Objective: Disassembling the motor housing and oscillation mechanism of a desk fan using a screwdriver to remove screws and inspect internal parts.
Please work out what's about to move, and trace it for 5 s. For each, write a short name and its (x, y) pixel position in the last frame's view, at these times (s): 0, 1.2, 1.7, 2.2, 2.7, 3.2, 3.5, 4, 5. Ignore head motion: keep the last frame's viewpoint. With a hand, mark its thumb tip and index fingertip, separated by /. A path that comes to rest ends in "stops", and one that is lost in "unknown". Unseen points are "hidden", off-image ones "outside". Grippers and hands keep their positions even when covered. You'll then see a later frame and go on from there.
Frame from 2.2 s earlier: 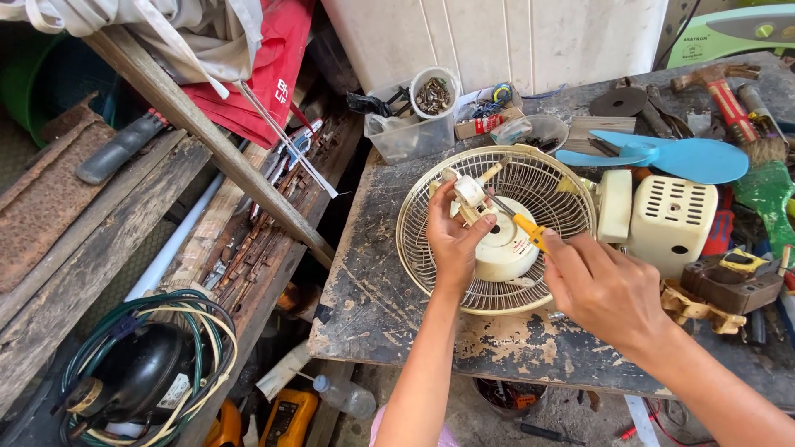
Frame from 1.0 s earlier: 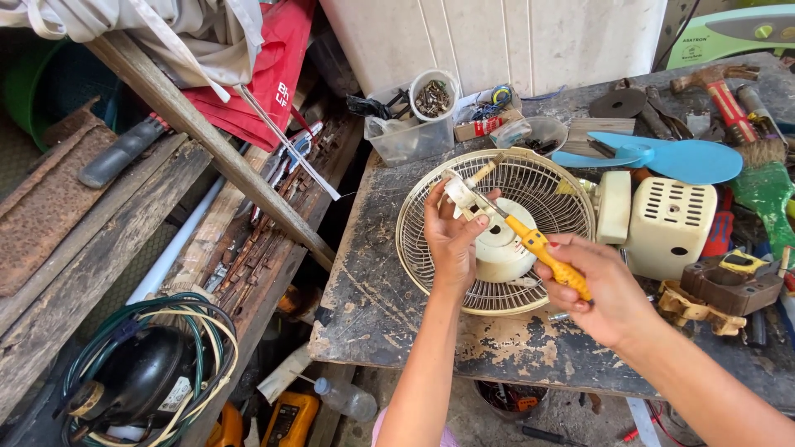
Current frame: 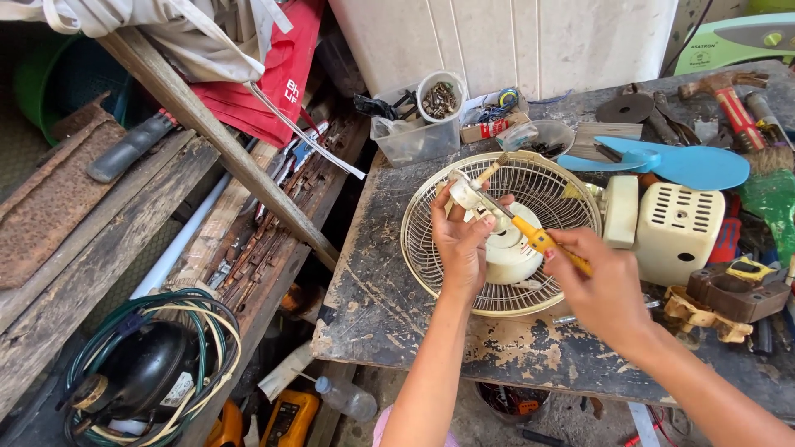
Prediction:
right hand: (553, 252)/(552, 238) (551, 238)/(539, 251) (546, 238)/(524, 253) (545, 251)/(537, 243) (544, 252)/(537, 240) (546, 246)/(534, 252) (542, 261)/(547, 239) (541, 252)/(535, 243) (551, 242)/(532, 234)

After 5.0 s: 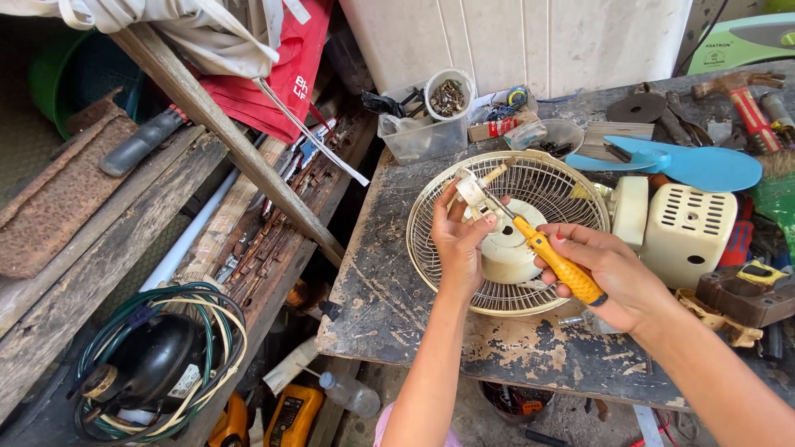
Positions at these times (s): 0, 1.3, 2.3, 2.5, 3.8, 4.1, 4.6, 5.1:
yellow-handled screwdriver: (540, 243) (560, 221) (539, 235) (550, 227) (601, 206) (600, 210) (603, 210) (538, 239)
left hand: (495, 222)/(460, 178) (482, 212)/(457, 187) (487, 212)/(458, 190) (490, 218)/(465, 192) (484, 221)/(458, 189) (483, 218)/(454, 191) (480, 217)/(464, 195) (489, 214)/(467, 187)
right hand: (558, 244)/(539, 235) (562, 240)/(564, 214) (550, 248)/(548, 229) (557, 246)/(563, 220) (594, 224)/(612, 204) (593, 227)/(615, 207) (597, 229)/(615, 206) (546, 260)/(547, 237)

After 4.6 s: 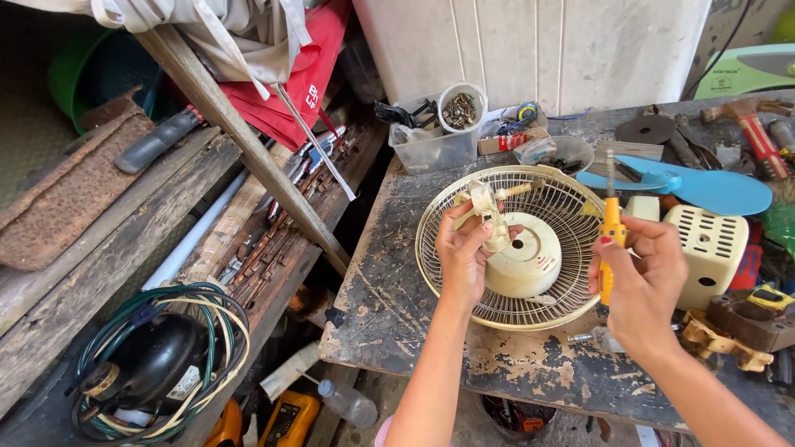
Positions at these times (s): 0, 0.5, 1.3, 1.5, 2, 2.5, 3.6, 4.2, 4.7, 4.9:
yellow-handled screwdriver: (611, 226) (545, 252) (591, 239) (593, 237) (571, 242) (565, 246) (635, 221) (619, 218) (613, 217) (610, 218)
cream plastic fan pivot joint with shaft: (488, 212) (494, 214) (491, 215) (491, 213) (495, 216) (494, 213) (525, 225) stops
left hand: (488, 228)/(473, 205) (497, 225)/(475, 198) (496, 233)/(473, 196) (494, 230)/(470, 196) (499, 231)/(474, 199) (494, 227)/(481, 197) (518, 242)/(511, 209) (517, 238)/(503, 197) stops
right hand: (604, 244)/(623, 222) (553, 274)/(554, 250) (571, 265)/(577, 237) (587, 256)/(602, 232) (571, 267)/(577, 240) (567, 272)/(572, 244) (587, 241)/(599, 228) (577, 231)/(585, 224) (576, 224)/(582, 222) (579, 224)/(581, 229)

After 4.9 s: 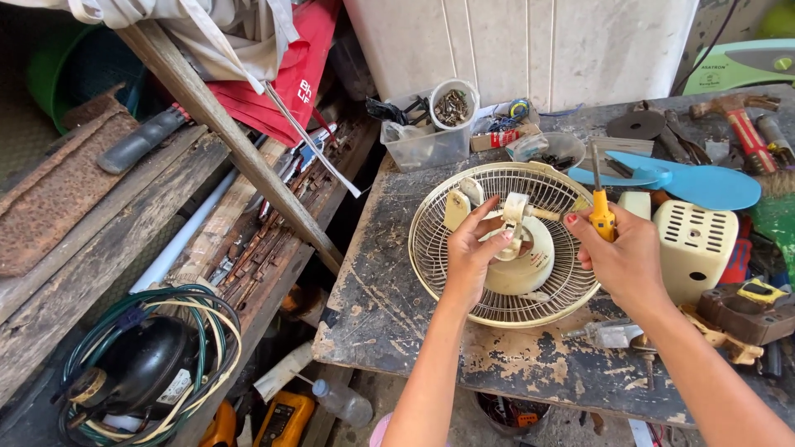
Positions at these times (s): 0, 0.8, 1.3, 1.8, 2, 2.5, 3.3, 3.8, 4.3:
yellow-handled screwdriver: (601, 214) (605, 212) (602, 213) (603, 221) (615, 214) (635, 217) (626, 210) (605, 215) (592, 216)
cream plastic fan pivot joint with shaft: (513, 220) (515, 219) (518, 218) (527, 216) (539, 204) (565, 209) (560, 203) (558, 225) (558, 227)
left hand: (511, 239)/(496, 195) (512, 237)/(494, 193) (514, 240)/(496, 192) (522, 236)/(494, 190) (510, 224)/(494, 194) (669, 342)/(662, 281) (598, 313)/(612, 270) (477, 225)/(439, 214) (476, 217)/(447, 207)
right hand: (570, 219)/(572, 224) (572, 221)/(576, 223) (576, 215)/(580, 230) (583, 216)/(577, 229) (597, 208)/(591, 217) (610, 216)/(605, 222) (601, 214)/(600, 226) (580, 222)/(587, 229) (582, 233)/(589, 240)

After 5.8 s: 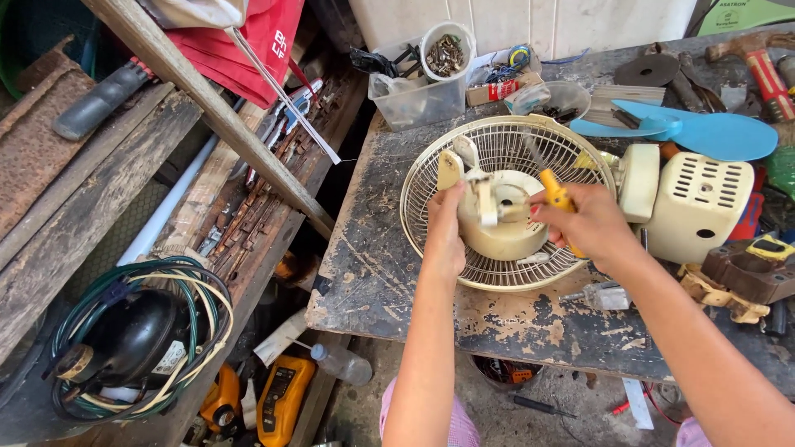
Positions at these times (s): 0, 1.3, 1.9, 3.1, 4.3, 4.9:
yellow-handled screwdriver: (556, 195) (759, 197) stops
cream plastic fan pivot joint with shaft: (489, 204) (483, 207) (480, 202) (544, 152) (556, 157) (577, 140)
round cream motor cover with bracket: (503, 216) (511, 215) (511, 203) (515, 220) (501, 232) (504, 235)
left hand: (465, 177)/(449, 188) (496, 184)/(457, 187) (464, 170)/(455, 188) (469, 180)/(446, 173) (472, 178)/(463, 163) (481, 183)/(471, 165)
right hand: (536, 211)/(535, 206) (655, 156)/(652, 125) (479, 231)/(485, 194) (585, 151)/(567, 150) (576, 184)/(569, 137) (596, 158)/(572, 122)

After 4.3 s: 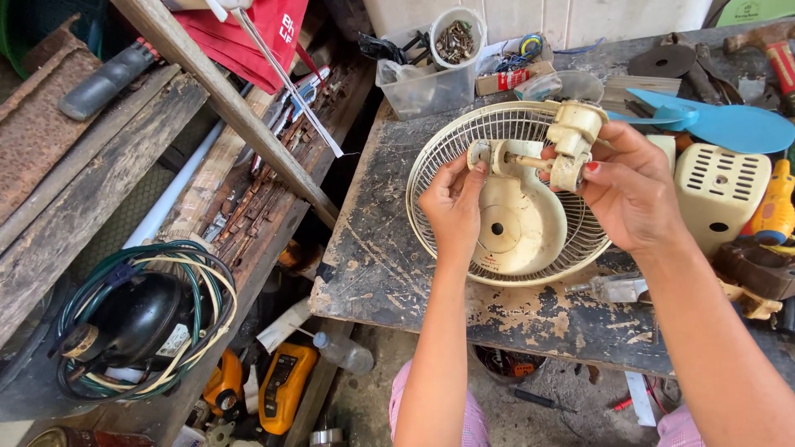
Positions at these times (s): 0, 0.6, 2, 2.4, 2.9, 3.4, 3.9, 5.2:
cream plastic fan pivot joint with shaft: (570, 147) (593, 129) (618, 130) (604, 133) (580, 141) (554, 148) (550, 158) (564, 145)
round cream motor cover with bracket: (512, 221) (516, 223) (518, 227) (524, 204) (539, 192) (522, 188) (531, 188) (512, 177)
left hand: (482, 167)/(474, 151) (491, 172)/(482, 153) (497, 193)/(490, 140) (498, 175)/(466, 152) (504, 211)/(483, 173) (500, 184)/(468, 169) (508, 186)/(468, 163) (500, 193)/(470, 172)
right hand: (590, 175)/(585, 126) (613, 148)/(589, 110) (637, 137)/(613, 114) (623, 149)/(599, 120) (599, 160)/(585, 128) (569, 172)/(563, 136) (568, 183)/(564, 135) (584, 161)/(562, 144)

